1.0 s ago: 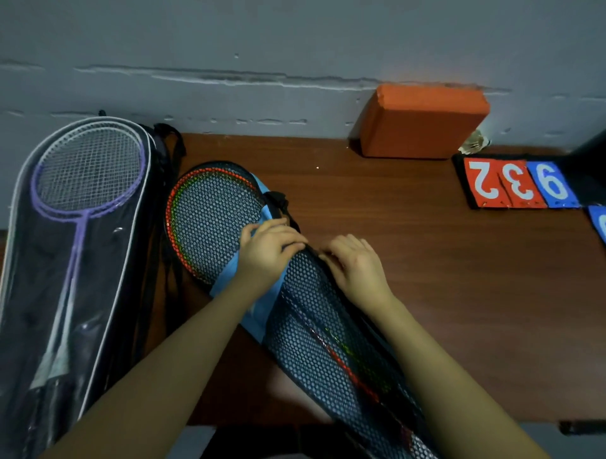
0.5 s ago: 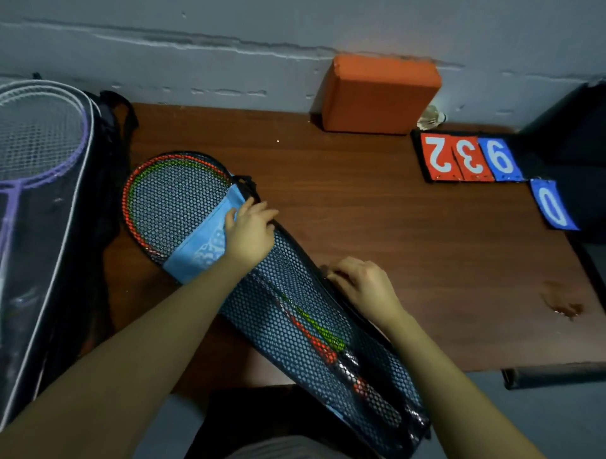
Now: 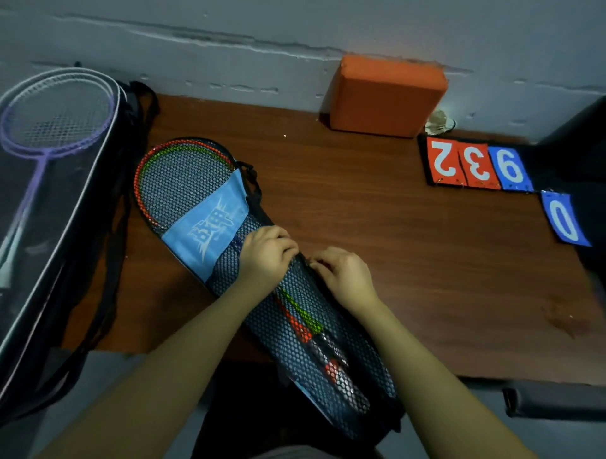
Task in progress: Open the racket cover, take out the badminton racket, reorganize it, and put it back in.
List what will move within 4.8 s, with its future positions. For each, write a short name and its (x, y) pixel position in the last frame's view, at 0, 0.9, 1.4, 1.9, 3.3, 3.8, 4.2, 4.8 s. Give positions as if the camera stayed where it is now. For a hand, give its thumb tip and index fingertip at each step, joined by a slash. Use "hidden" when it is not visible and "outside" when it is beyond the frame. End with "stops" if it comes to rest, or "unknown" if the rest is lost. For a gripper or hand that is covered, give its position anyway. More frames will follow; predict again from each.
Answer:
blue and black mesh racket cover with rackets inside: (263, 279) (281, 267) (285, 246) (272, 244) (277, 241) (236, 261) (132, 302) outside
left hand: (296, 244)/(295, 244) (357, 294)/(352, 293) (363, 252)/(359, 248) (338, 282)/(321, 255) (278, 285)/(262, 247) (215, 273)/(218, 249) (81, 280)/(91, 249) outside
right hand: (312, 263)/(311, 262) (376, 298)/(372, 298) (455, 325)/(447, 321) (406, 310)/(410, 289) (320, 275)/(314, 253) (264, 284)/(265, 260) (169, 294)/(177, 270) outside

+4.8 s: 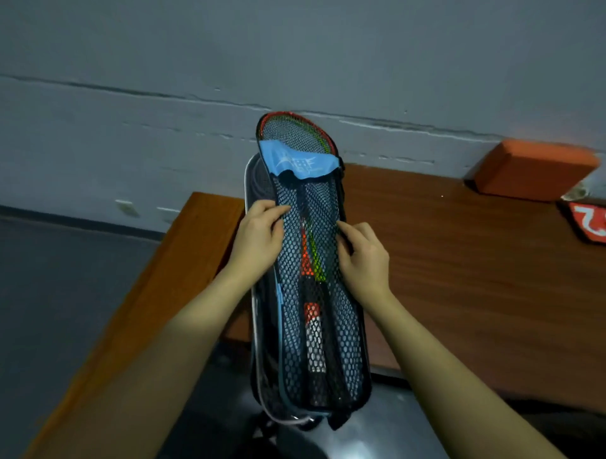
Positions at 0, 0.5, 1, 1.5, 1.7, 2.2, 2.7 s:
blue and black mesh racket cover with rackets inside: (309, 246) (277, 250) (284, 250) (289, 247) (299, 249) (298, 251) (297, 244)
left hand: (278, 220)/(285, 204) (251, 243)/(248, 226) (271, 248)/(253, 238) (281, 242)/(267, 222) (288, 246)/(274, 222) (272, 248)/(266, 228) (288, 243)/(268, 227)
right hand: (340, 237)/(338, 220) (301, 242)/(303, 217) (310, 251)/(316, 242) (313, 251)/(320, 236) (326, 257)/(331, 243) (325, 256)/(325, 240) (318, 251)/(323, 240)

